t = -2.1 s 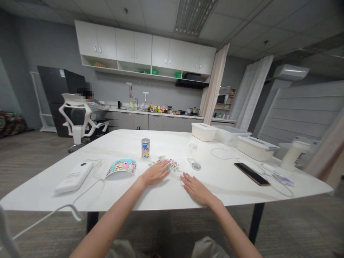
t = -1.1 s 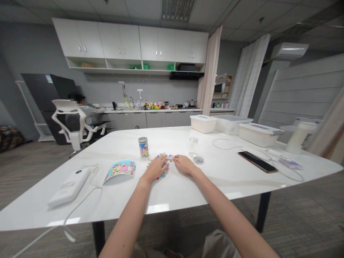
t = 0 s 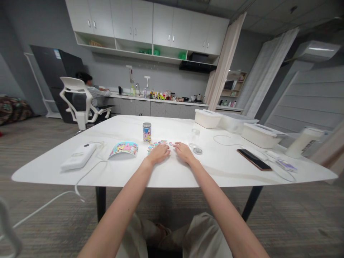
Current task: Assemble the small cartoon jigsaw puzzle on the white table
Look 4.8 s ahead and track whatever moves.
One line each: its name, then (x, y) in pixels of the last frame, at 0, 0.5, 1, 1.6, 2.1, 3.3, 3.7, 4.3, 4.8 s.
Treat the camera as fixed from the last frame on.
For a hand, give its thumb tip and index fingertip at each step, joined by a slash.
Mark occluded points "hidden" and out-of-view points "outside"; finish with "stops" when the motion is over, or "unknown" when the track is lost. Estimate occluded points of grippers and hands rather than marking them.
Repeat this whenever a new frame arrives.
left hand: (169, 152)/(170, 152) (163, 147)/(164, 146) (158, 149)/(158, 150) (167, 151)/(169, 149) (169, 152)/(171, 153) (171, 156)/(173, 154) (155, 146)/(158, 143) (152, 148)/(154, 150) (149, 147)/(153, 147)
right hand: (176, 148)/(172, 147) (185, 145)/(179, 143) (184, 147)/(177, 149) (181, 149)/(176, 149) (185, 150)/(180, 147) (185, 151)/(180, 151) (185, 151)/(179, 152) (173, 154)/(167, 156) (176, 153)/(170, 154)

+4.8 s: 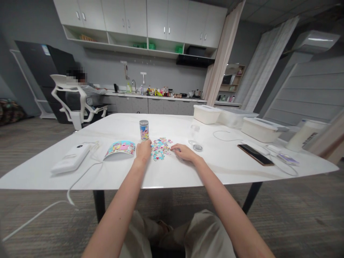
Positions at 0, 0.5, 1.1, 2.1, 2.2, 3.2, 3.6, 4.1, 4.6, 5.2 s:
left hand: (148, 146)/(151, 145) (153, 147)/(154, 143) (154, 146)/(153, 146) (151, 145)/(153, 143) (152, 144)/(154, 144) (168, 146)/(166, 139) (170, 148)/(169, 141) (171, 148)/(168, 142) (171, 146)/(169, 145) (170, 145)/(169, 144)
right hand: (175, 151)/(169, 151) (177, 149)/(171, 149) (177, 149)/(173, 150) (178, 149)/(173, 151) (178, 149)/(173, 151) (173, 148)/(171, 148) (171, 149)/(171, 148) (171, 147)/(171, 147) (172, 146)/(170, 144) (176, 145)/(176, 145)

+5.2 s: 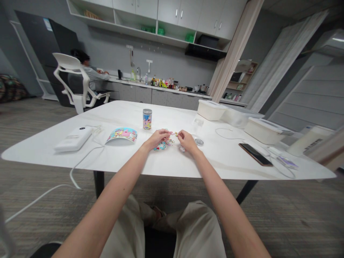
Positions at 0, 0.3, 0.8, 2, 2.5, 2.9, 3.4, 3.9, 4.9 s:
small pink puzzle piece: (171, 133) (165, 131) (149, 124) hidden hidden hidden hidden hidden hidden
left hand: (171, 136)/(171, 135) (167, 129)/(165, 133) (151, 125)/(151, 131) (159, 128)/(155, 131) (166, 134)/(163, 139) (170, 143)/(171, 144) stops
right hand: (178, 137)/(177, 138) (180, 140)/(179, 141) (179, 140)/(177, 140) (174, 143)/(172, 144) (173, 145)/(172, 145) (173, 144)/(174, 143) stops

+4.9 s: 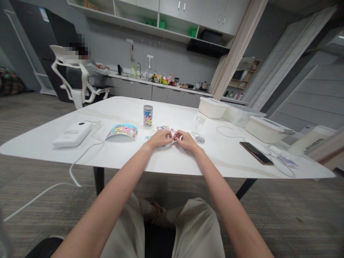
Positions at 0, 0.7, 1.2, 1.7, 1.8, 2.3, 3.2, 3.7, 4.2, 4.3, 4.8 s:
left hand: (172, 139)/(171, 140) (164, 134)/(164, 133) (163, 134)/(162, 133) (163, 135)/(161, 134) (163, 134)/(161, 133) (162, 134)/(160, 133) (163, 135)/(161, 135) stops

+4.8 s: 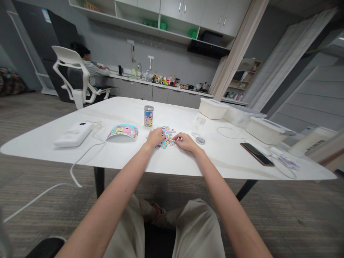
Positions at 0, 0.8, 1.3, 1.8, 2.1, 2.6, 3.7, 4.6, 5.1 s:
left hand: (164, 135)/(163, 134) (165, 134)/(164, 135) (166, 134)/(165, 135) (166, 135)/(165, 135) (166, 135)/(165, 136) (166, 135)/(165, 136) (167, 134)/(167, 135) (171, 144)/(172, 144) (170, 139)/(172, 140)

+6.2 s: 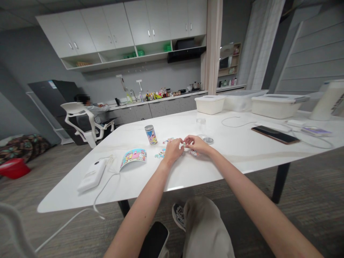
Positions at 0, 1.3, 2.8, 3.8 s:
right hand: (186, 146)/(184, 143) (183, 147)/(181, 145) (184, 146)/(182, 147) (190, 148)/(184, 151)

